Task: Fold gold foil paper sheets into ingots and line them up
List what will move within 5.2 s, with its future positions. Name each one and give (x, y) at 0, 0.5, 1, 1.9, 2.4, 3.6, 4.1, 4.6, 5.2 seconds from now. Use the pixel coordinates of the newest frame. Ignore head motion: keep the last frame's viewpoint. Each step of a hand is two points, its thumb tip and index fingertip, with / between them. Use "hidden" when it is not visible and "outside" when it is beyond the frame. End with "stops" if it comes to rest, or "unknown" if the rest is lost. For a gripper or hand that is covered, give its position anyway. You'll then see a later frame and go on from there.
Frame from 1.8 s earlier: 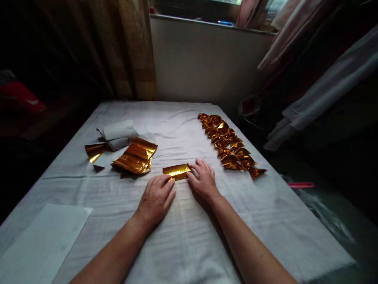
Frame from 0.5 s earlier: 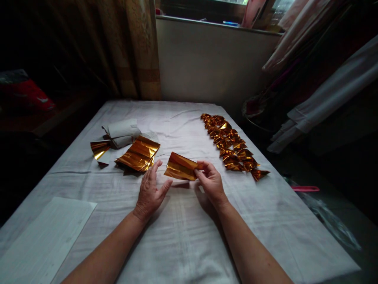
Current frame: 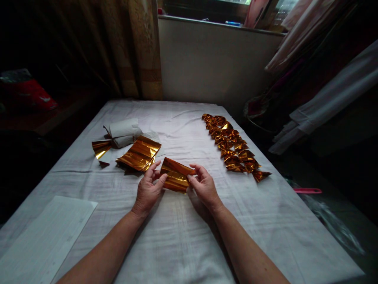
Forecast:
left hand: (166, 174)/(160, 162) (166, 173)/(154, 153) (167, 172)/(150, 150) (180, 190)/(183, 189) (177, 192)/(177, 192) (173, 185)/(167, 190) (172, 184)/(167, 190) (175, 189)/(182, 181) (168, 200)/(173, 189)
right hand: (188, 176)/(188, 167) (182, 169)/(178, 151) (174, 160)/(171, 162) (195, 187)/(192, 176) (198, 186)/(193, 185) (197, 179)/(196, 176) (180, 202)/(176, 185) (190, 199)/(191, 181) (190, 199)/(191, 180)

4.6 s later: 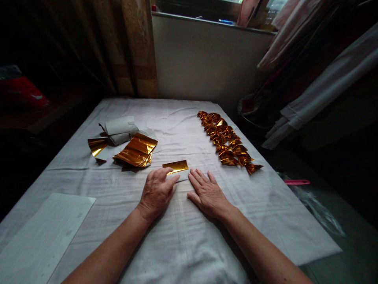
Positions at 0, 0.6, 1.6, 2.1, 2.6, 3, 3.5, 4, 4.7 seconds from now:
gold foil paper sheet: (177, 170) (176, 171) (177, 171) (180, 172) (175, 178) (173, 179) (174, 183) (174, 178) (174, 178)
left hand: (172, 183)/(179, 175) (165, 194)/(170, 183) (171, 182)/(167, 173) (167, 181)/(171, 178) (162, 171)/(155, 159) (162, 170)/(159, 157) (162, 179)/(169, 175) (168, 185)/(170, 187) (166, 179)/(167, 170)
right hand: (187, 193)/(187, 175) (187, 192)/(187, 175) (189, 182)/(192, 164) (192, 180)/(187, 169) (190, 177)/(189, 162) (194, 187)/(182, 177) (186, 192)/(178, 185) (185, 183)/(181, 184) (185, 178)/(184, 182)

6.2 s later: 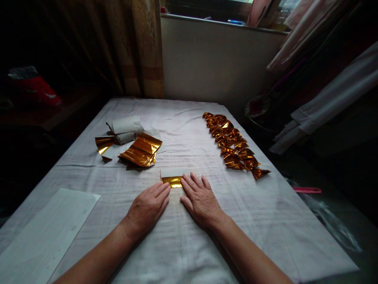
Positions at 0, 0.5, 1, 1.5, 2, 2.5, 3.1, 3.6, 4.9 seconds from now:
gold foil paper sheet: (175, 179) (174, 180) (178, 177) (183, 176) (186, 173) stops
left hand: (168, 198)/(172, 188) (166, 198)/(170, 189) (166, 188)/(170, 184) (175, 185)/(177, 186) (184, 188)/(182, 187) (178, 182)/(177, 185) (178, 180)/(175, 185) (177, 181)/(175, 183) (181, 186)/(183, 180)
right hand: (181, 197)/(179, 180) (177, 201)/(175, 182) (190, 193)/(185, 177) (193, 190)/(189, 174) (186, 185)/(184, 187) (185, 181)/(186, 185) (185, 179)/(187, 182) (184, 179)/(186, 179) (196, 176)/(192, 177)

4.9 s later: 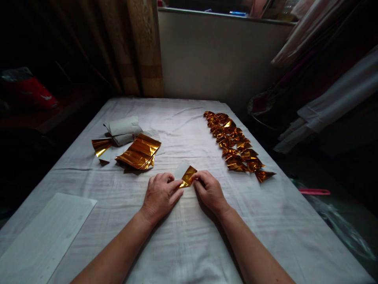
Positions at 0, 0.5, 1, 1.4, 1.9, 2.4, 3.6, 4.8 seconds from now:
gold foil paper sheet: (185, 175) (187, 173) (178, 181) (180, 184) (179, 182) (179, 181) (179, 182) (178, 184)
left hand: (180, 189)/(183, 183) (181, 181)/(179, 185) (168, 183)/(173, 183) (176, 187)/(172, 185) (175, 187)/(173, 183) (180, 189)/(173, 185) (176, 188)/(173, 185) (171, 188)/(173, 183)
right hand: (196, 179)/(192, 180) (203, 179)/(194, 171) (182, 190)/(178, 191) (187, 191)/(183, 190) (186, 185)/(187, 187) (187, 184)/(187, 187) (191, 184)/(185, 186) (181, 192)/(181, 188)

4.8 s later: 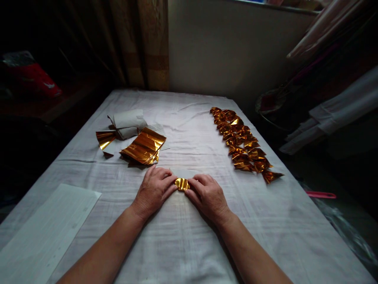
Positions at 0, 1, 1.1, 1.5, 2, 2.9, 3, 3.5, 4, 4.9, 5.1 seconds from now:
left hand: (176, 185)/(178, 180) (176, 182)/(174, 185) (176, 182)/(174, 186) (175, 182)/(171, 185) (175, 188)/(172, 191) (175, 186)/(171, 192) (175, 186)/(171, 191) (176, 186)/(173, 187) (172, 188)/(170, 188) (180, 207)/(182, 185) (176, 207)/(179, 188)
right hand: (186, 189)/(186, 185) (191, 178)/(192, 181) (192, 179)/(192, 183) (193, 179)/(192, 181) (194, 184)/(193, 187) (191, 179)/(197, 184) (192, 179)/(197, 183) (196, 180)/(191, 172) (191, 196)/(188, 178) (188, 196)/(188, 177) (188, 196)/(188, 178)

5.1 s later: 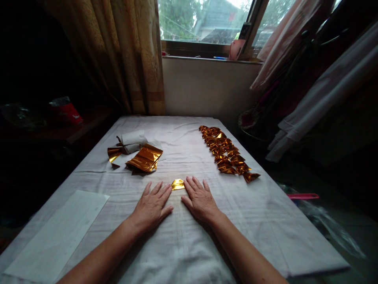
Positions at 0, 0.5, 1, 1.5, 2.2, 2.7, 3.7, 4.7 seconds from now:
gold foil paper sheet: (178, 183) (183, 186) (186, 187) (183, 185) (179, 179) stops
left hand: (172, 206)/(174, 190) (181, 189)/(183, 182) (180, 190)/(183, 185) (179, 187)/(180, 188) (177, 186)/(178, 186) (178, 188)/(177, 187) stops
right hand: (181, 196)/(182, 182) (186, 196)/(183, 185) (194, 195)/(188, 181) (195, 190)/(185, 182) (182, 190)/(180, 191) (182, 187)/(182, 188) (181, 186)/(182, 187) (179, 187)/(183, 186)

